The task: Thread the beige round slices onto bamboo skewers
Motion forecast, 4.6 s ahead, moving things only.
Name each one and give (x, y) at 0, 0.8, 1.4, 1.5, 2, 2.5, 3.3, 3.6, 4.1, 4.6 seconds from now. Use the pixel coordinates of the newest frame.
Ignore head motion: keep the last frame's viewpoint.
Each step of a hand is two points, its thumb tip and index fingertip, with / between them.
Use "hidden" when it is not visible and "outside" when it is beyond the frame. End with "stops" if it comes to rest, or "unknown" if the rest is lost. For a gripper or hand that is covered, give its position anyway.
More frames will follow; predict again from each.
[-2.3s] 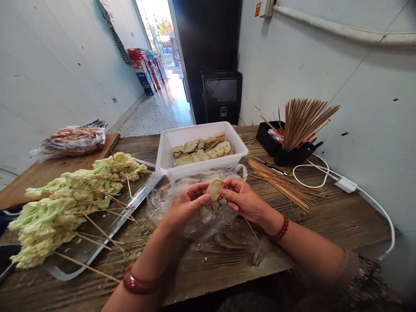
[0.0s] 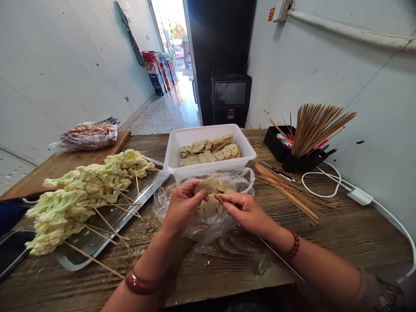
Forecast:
bamboo skewer: (260, 238) (255, 237) (252, 234) (251, 234) (249, 233) (248, 232) (246, 232) (246, 232) (241, 226) (241, 226)
left hand: (209, 190)/(210, 185) (211, 191)/(210, 184) (214, 192)/(212, 187) (213, 191)/(211, 189) (211, 189)/(209, 191) (212, 191)/(211, 193) (214, 192)/(213, 196) (215, 194)/(213, 199) (213, 191)/(217, 194) (205, 186)/(202, 195)
right hand: (223, 205)/(212, 198) (222, 204)/(213, 203) (222, 202)/(214, 203) (221, 203)/(213, 203) (221, 203)/(212, 203) (221, 203)/(213, 202) (218, 203)/(218, 208) (216, 202)/(221, 209) (216, 202)/(222, 208) (219, 206)/(217, 212)

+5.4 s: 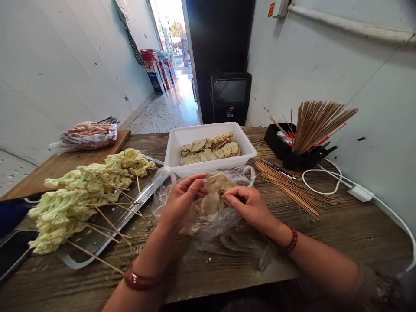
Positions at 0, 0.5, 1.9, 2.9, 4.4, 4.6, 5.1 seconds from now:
beige round slice: (214, 184) (221, 180) (217, 186) (215, 193) stops
left hand: (203, 182)/(207, 180) (214, 198)/(212, 198) (204, 186)/(200, 178) (198, 184)/(194, 170) (200, 186)/(195, 171) stops
right hand: (226, 197)/(223, 203) (232, 192)/(229, 198) (229, 198)/(227, 204) (225, 207)/(221, 212) stops

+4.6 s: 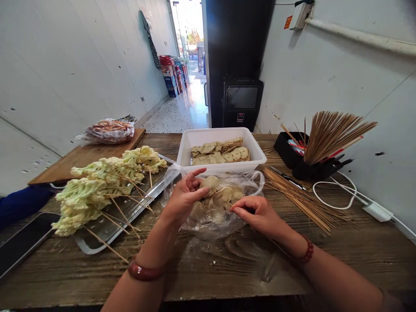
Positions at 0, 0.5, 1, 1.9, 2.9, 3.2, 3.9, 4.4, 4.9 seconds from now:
bamboo skewer: (256, 227) (257, 226) (255, 224) (257, 232) (253, 231) (252, 231) (249, 228) (240, 223) (241, 223)
right hand: (234, 209)/(231, 215) (234, 209)/(230, 214) (234, 208)/(230, 214) (232, 208)/(229, 215) (229, 206)/(226, 213) stops

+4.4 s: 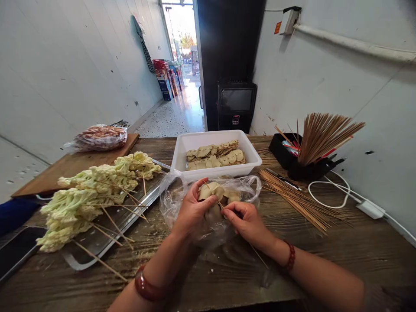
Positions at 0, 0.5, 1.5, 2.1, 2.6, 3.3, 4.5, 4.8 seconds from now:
bamboo skewer: (238, 228) (239, 229) (247, 233) stops
beige round slice: (216, 192) (219, 197) (216, 205) (220, 201) (220, 203) (219, 200) stops
left hand: (220, 196)/(208, 178) (223, 198)/(213, 180) (213, 195)/(210, 190) (212, 190)/(210, 188) (214, 195)/(213, 192) (210, 192)/(208, 191) (214, 195)/(215, 194) (213, 193)/(214, 192)
right hand: (224, 211)/(223, 218) (224, 209)/(225, 219) (225, 209)/(223, 218) (227, 209)/(225, 217) (227, 211)/(224, 219) (229, 212)/(219, 212) stops

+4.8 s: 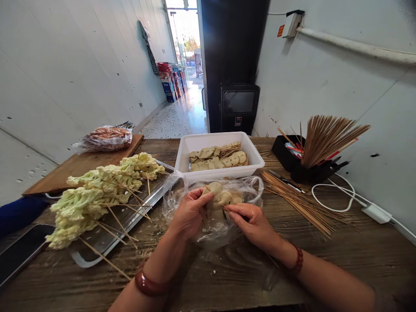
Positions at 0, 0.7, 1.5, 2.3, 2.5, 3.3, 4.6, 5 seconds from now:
left hand: (216, 194)/(217, 193) (212, 191)/(209, 188) (212, 189)/(211, 186) (209, 189)/(208, 189) (210, 190)/(208, 191) (216, 194)/(218, 191) (218, 194)/(217, 195) (218, 194)/(216, 197)
right hand: (230, 214)/(219, 212) (231, 216)/(216, 206) (230, 214)/(219, 210) (229, 215)/(219, 213) (227, 215)/(222, 216) (228, 209)/(224, 215) (226, 211)/(225, 219) (224, 212)/(226, 221)

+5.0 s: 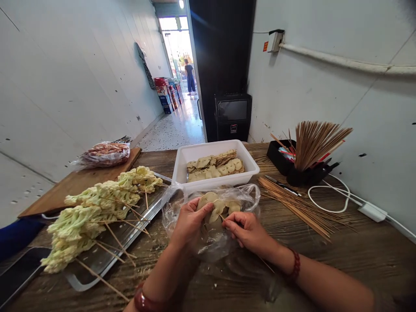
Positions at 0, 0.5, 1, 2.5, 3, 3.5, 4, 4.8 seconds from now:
bamboo skewer: (242, 239) (243, 237) (247, 234) (257, 224) (251, 228) (251, 227) (253, 226) (252, 224)
beige round slice: (217, 207) (221, 209) (225, 207) (234, 197) (231, 205) (230, 206) (240, 189) (236, 191)
beige round slice: (207, 202) (212, 204) (217, 201) (225, 192) (221, 199) (221, 199) (234, 180) (231, 181)
beige round slice: hidden hidden hidden hidden (201, 197) (202, 199) (224, 208) (225, 216)
left hand: (216, 204)/(214, 206) (220, 206)/(219, 209) (215, 203)/(216, 201) (214, 204)/(214, 205) (205, 201)/(201, 190) (203, 200)/(200, 191) (225, 214)/(225, 213) (229, 220)/(227, 212)
right hand: (222, 221)/(225, 231) (222, 220)/(227, 229) (226, 216)/(228, 225) (239, 205)/(236, 212) (235, 212)/(235, 220) (234, 213)/(234, 221) (236, 208)/(236, 202) (232, 210)/(234, 205)

